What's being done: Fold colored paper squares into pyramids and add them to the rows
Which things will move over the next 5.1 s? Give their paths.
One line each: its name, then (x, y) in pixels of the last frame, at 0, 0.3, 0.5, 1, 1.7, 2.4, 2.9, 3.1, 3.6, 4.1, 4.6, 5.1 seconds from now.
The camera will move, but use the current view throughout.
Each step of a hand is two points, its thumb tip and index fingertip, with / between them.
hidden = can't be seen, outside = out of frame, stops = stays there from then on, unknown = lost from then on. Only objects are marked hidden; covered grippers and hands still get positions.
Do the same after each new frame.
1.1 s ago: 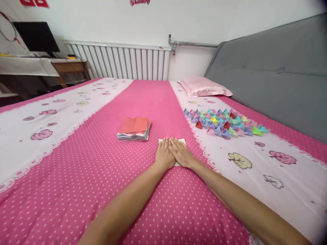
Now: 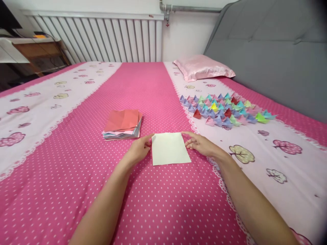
pale green paper square: (170, 148) (171, 149) (173, 147) (168, 143) (168, 143) (177, 142) (174, 141) (174, 143) (168, 147) stops
left hand: (149, 148)/(157, 136) (153, 154)/(161, 141) (158, 154)/(163, 141) (152, 141)/(156, 138) (163, 146)/(158, 133) (170, 145)/(164, 131) (160, 133)/(155, 125) (171, 145)/(169, 134) (176, 153)/(171, 139) (171, 152)/(169, 139) (172, 153)/(165, 138) (163, 147)/(154, 134)
right hand: (192, 145)/(182, 133) (188, 148)/(179, 140) (183, 148)/(177, 141) (186, 134)/(182, 128) (169, 142)/(174, 130) (185, 132)/(183, 120) (182, 139)/(182, 136) (181, 147)/(184, 139) (185, 138)/(185, 130) (166, 150)/(164, 135) (166, 149)/(168, 135) (188, 136)/(185, 129)

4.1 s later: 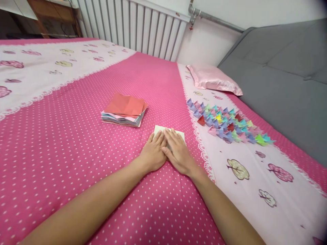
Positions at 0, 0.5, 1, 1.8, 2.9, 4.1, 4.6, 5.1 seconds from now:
pale green paper square: (170, 136) (170, 136) (170, 136) (172, 143) (174, 133) (170, 132) stops
left hand: (169, 150)/(169, 136) (169, 152)/(165, 135) (162, 143)/(155, 128) (158, 143)/(162, 136) (171, 142)/(173, 133) (169, 144)/(157, 126) (165, 137)/(151, 132) (166, 131)/(169, 135)
right hand: (166, 146)/(166, 131) (165, 145)/(168, 133) (189, 139)/(187, 131) (186, 147)/(182, 138) (180, 137)/(185, 134) (173, 145)/(179, 132) (179, 142)/(179, 130) (185, 139)/(177, 135)

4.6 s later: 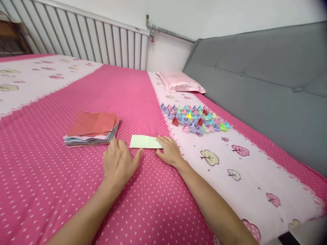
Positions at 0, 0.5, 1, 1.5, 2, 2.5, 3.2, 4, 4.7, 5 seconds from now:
pale green paper square: (146, 142) (146, 142) (144, 152) (147, 152) (151, 142) (151, 144) (154, 154) (155, 159) stops
left hand: (141, 149)/(128, 148) (140, 144)/(146, 146) (139, 148)/(142, 143) (145, 155)/(148, 145) (147, 156)/(153, 144) (149, 153)/(153, 149) (150, 155)/(150, 163) (147, 153)/(149, 162) (152, 156)/(152, 161) (157, 161)/(154, 165)
right hand: (158, 150)/(156, 138) (161, 146)/(152, 144) (154, 154)/(147, 149) (153, 155)/(149, 153) (154, 148)/(152, 148) (152, 150)/(159, 140) (154, 149)/(156, 145) (157, 145)/(152, 149) stops

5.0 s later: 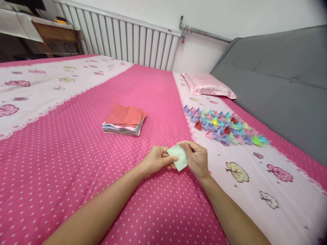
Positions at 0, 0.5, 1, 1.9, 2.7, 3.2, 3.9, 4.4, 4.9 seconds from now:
pale green paper square: (178, 157) (175, 139) (176, 141) (169, 138) (167, 140) (168, 136) (167, 138) stops
left hand: (181, 158)/(177, 162) (174, 147)/(174, 147) (173, 147)/(172, 148) (167, 141)/(169, 142) (162, 138)/(169, 136) (170, 144)/(176, 142) (171, 147)/(172, 144) (172, 147)/(172, 149) (173, 148)/(173, 146)
right hand: (182, 144)/(179, 146) (175, 149)/(180, 137) (172, 152)/(174, 141) (179, 148)/(176, 139) (176, 151)/(173, 146) (176, 148)/(176, 146) (178, 147)/(179, 142) (182, 143)/(182, 141) (178, 147)/(179, 141)

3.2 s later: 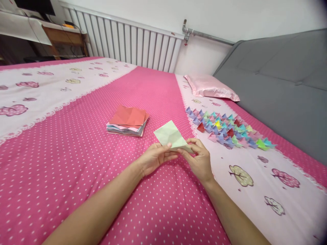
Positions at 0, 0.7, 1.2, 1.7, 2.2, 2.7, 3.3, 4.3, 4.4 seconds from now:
pale green paper square: (171, 137) (170, 140) (170, 139) (172, 139) (167, 135) (180, 149) (182, 151) (178, 141) (177, 141)
left hand: (174, 146)/(179, 144) (174, 148)/(175, 145) (176, 149)/(175, 150) (176, 149)/(176, 147) (173, 146)/(172, 145) (171, 155)/(175, 151) (169, 145)/(177, 143) (177, 151)/(179, 142) (180, 156)/(180, 142)
right hand: (180, 149)/(180, 148) (181, 148)/(182, 143) (185, 144)/(185, 142) (181, 149)/(182, 143) (201, 139)/(204, 133) (184, 156)/(194, 129) (190, 157)/(187, 155) (184, 149)/(182, 147) (184, 148)/(183, 147)

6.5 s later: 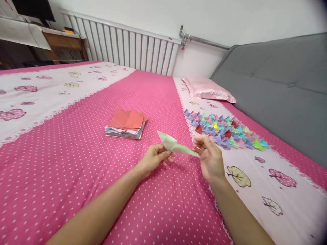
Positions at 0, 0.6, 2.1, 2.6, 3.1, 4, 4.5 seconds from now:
pale green paper square: (175, 145) (176, 158) (187, 157) (178, 162) (176, 160) (169, 160) (169, 160)
left hand: (175, 152)/(174, 153) (175, 155)/(178, 158) (179, 157)/(178, 148) (174, 159)/(181, 146) (175, 162)/(178, 148) (166, 161)/(167, 149) (166, 163)/(163, 154)
right hand: (206, 138)/(199, 138) (183, 157)/(180, 146) (180, 154)/(179, 150) (179, 157)/(175, 146) (179, 162)/(174, 154) (172, 163)/(170, 150) (174, 165)/(174, 155)

